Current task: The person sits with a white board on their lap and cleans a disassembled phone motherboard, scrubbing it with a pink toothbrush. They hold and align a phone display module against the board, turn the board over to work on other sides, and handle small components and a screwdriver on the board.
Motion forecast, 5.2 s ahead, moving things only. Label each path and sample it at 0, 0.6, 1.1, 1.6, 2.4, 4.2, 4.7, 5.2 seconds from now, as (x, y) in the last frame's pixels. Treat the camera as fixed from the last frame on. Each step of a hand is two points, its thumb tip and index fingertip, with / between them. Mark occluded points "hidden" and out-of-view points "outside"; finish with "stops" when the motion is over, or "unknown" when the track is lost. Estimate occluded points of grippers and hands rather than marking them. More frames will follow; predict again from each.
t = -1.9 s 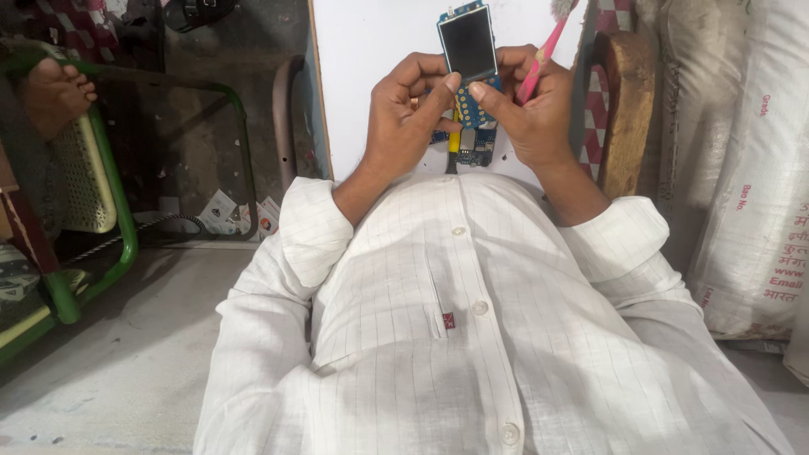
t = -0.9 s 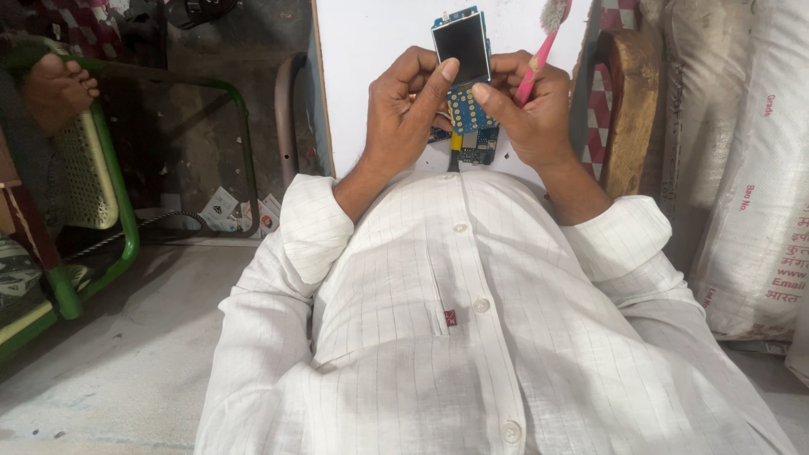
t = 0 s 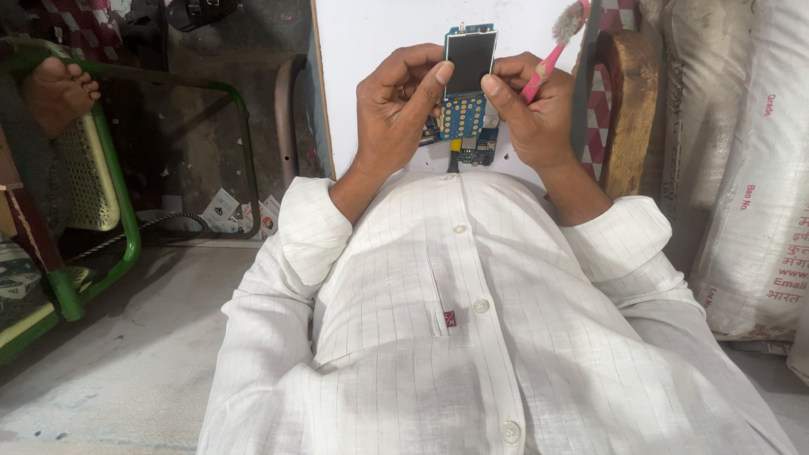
right hand: (490, 82)/(491, 84) (483, 85)/(486, 81) (480, 91)/(480, 79) (483, 89)/(479, 81) (485, 87)/(487, 82) (482, 82)/(480, 80) (486, 85)/(487, 80) (495, 71)/(494, 67)

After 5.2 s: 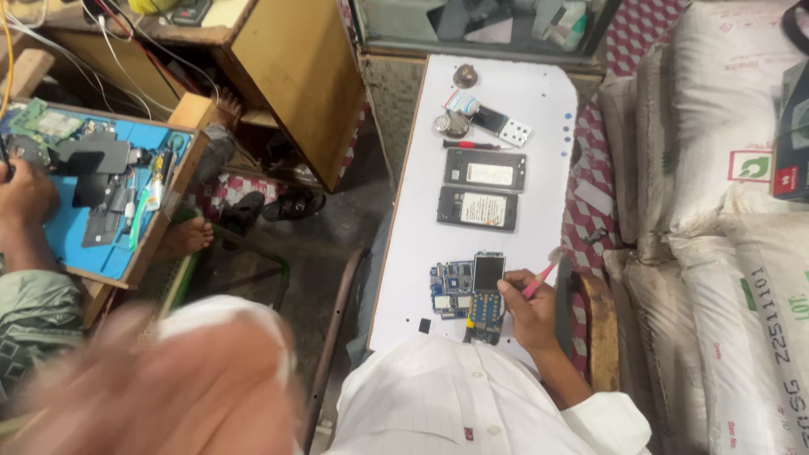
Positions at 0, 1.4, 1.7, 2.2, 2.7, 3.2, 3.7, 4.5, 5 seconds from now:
pink toothbrush: (542, 276) (531, 277) (535, 276) (542, 272) (538, 279) (527, 296) (510, 295) (545, 270) (538, 270)
right hand: (501, 284)/(500, 281) (492, 286)/(491, 284) (495, 285)/(491, 282) (502, 280)/(498, 277) (496, 286)/(497, 283) (485, 296)/(491, 287) (478, 299)/(485, 285) (505, 278)/(502, 273) (495, 284)/(494, 271)

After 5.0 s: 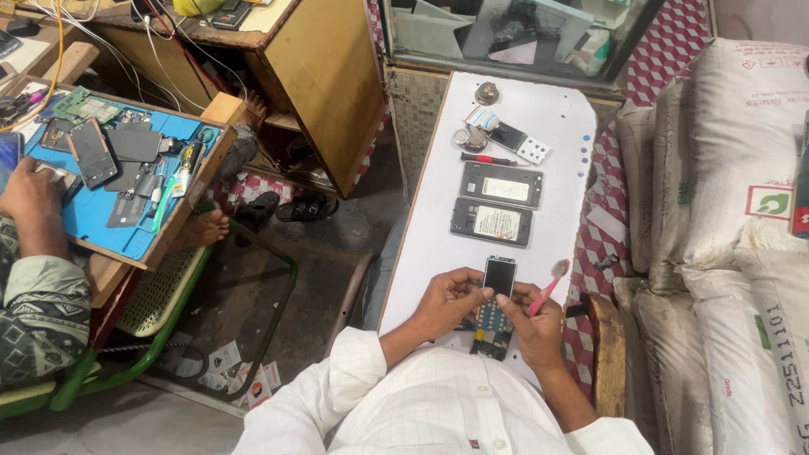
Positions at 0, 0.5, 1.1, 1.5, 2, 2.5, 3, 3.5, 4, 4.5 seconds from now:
blue keypad phone board with display: (496, 293) (496, 298) (495, 297) (494, 295) (494, 295) (492, 291) (491, 291) (487, 296) (482, 282) (486, 278)
pink toothbrush: (547, 289) (542, 289) (544, 289) (544, 288) (544, 289) (543, 289) (542, 288) (536, 293) (546, 301) (562, 299)
left hand: (488, 292)/(491, 284) (490, 294)/(489, 290) (490, 293)/(489, 289) (488, 291)/(488, 286) (489, 292)/(489, 287) (487, 290)/(487, 282) (487, 293)/(488, 277) (483, 302)/(484, 283) (476, 289)/(474, 268) (477, 284)/(480, 262)

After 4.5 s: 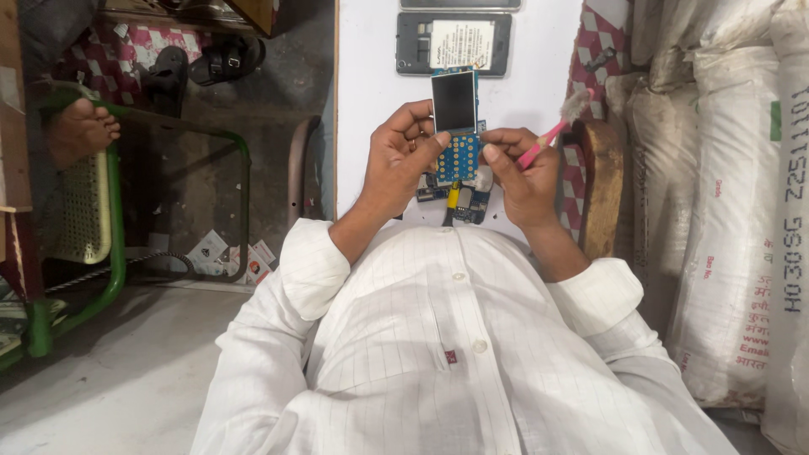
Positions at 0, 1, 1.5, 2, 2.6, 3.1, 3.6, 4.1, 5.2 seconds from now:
blue keypad phone board with display: (456, 125) (470, 148) (469, 152) (468, 152) (462, 152) (456, 157) (455, 160) (455, 159) (460, 156)
pink toothbrush: (550, 134) (561, 134) (562, 136) (559, 145) (560, 139) (546, 134) (538, 131) (532, 125) (519, 126)
left hand: (445, 136)/(446, 105) (448, 141)/(458, 132) (448, 143)/(454, 136) (446, 140)/(452, 135) (449, 148)/(452, 137) (451, 149)/(452, 137) (451, 151)/(454, 140) (452, 150)/(455, 139) (444, 133)/(446, 126)
right hand: (491, 150)/(487, 139) (492, 151)/(494, 146) (493, 150)/(494, 151) (489, 154)/(494, 150) (497, 151)/(498, 142) (494, 140)/(489, 134) (488, 143)/(481, 141) (486, 139)/(480, 139) (472, 149)/(472, 152)

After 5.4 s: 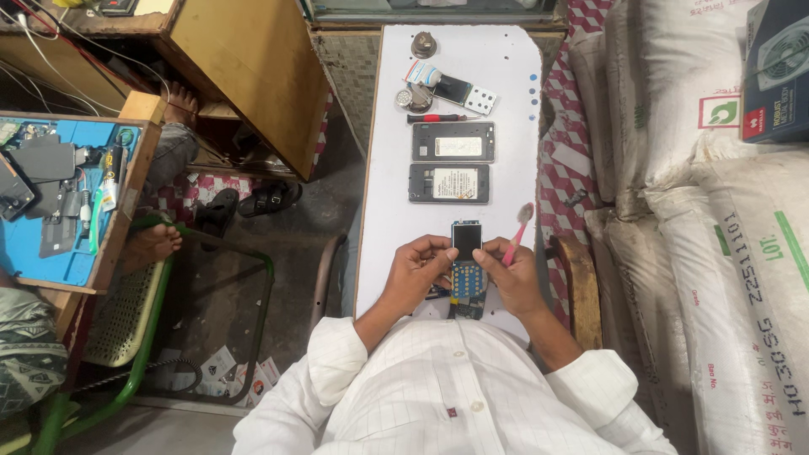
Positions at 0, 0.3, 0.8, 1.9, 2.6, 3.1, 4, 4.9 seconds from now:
blue keypad phone board with display: (466, 258) (464, 258) (461, 254) (458, 256) (442, 247) (451, 251) (461, 252) (462, 259)
pink toothbrush: (517, 236) (515, 236) (514, 245) (499, 275) (495, 271) (508, 253) (502, 244) (499, 246)
left hand: (452, 251)/(456, 247) (449, 251)/(453, 250) (448, 248)/(448, 241) (458, 265)/(455, 243) (442, 244)/(445, 232) (464, 260)/(446, 235) (453, 257)/(448, 243) (458, 257)/(458, 245)
right hand: (479, 254)/(477, 259) (479, 255)/(476, 258) (474, 260)/(473, 257) (459, 281)/(465, 259) (458, 280)/(462, 261) (470, 263)/(469, 261) (462, 268)/(469, 243) (465, 268)/(461, 249)

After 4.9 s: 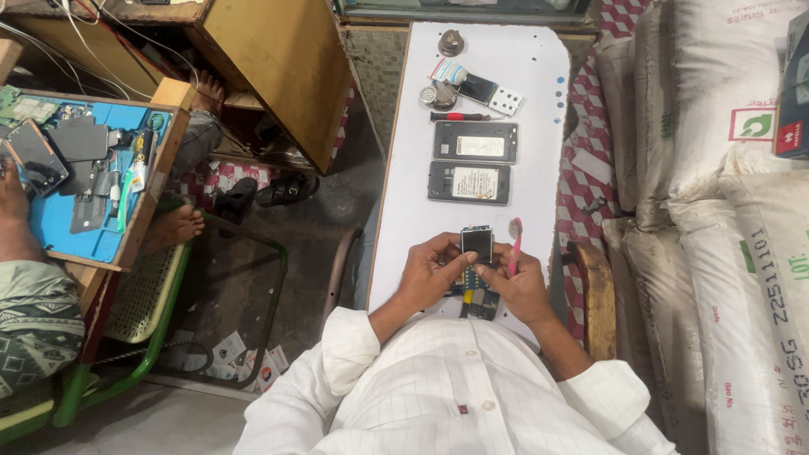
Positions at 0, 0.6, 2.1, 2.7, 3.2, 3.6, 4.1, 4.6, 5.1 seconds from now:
left hand: (473, 257)/(473, 245) (470, 256)/(470, 244) (474, 256)/(477, 243) (471, 255)/(474, 242) (473, 259)/(474, 234) stops

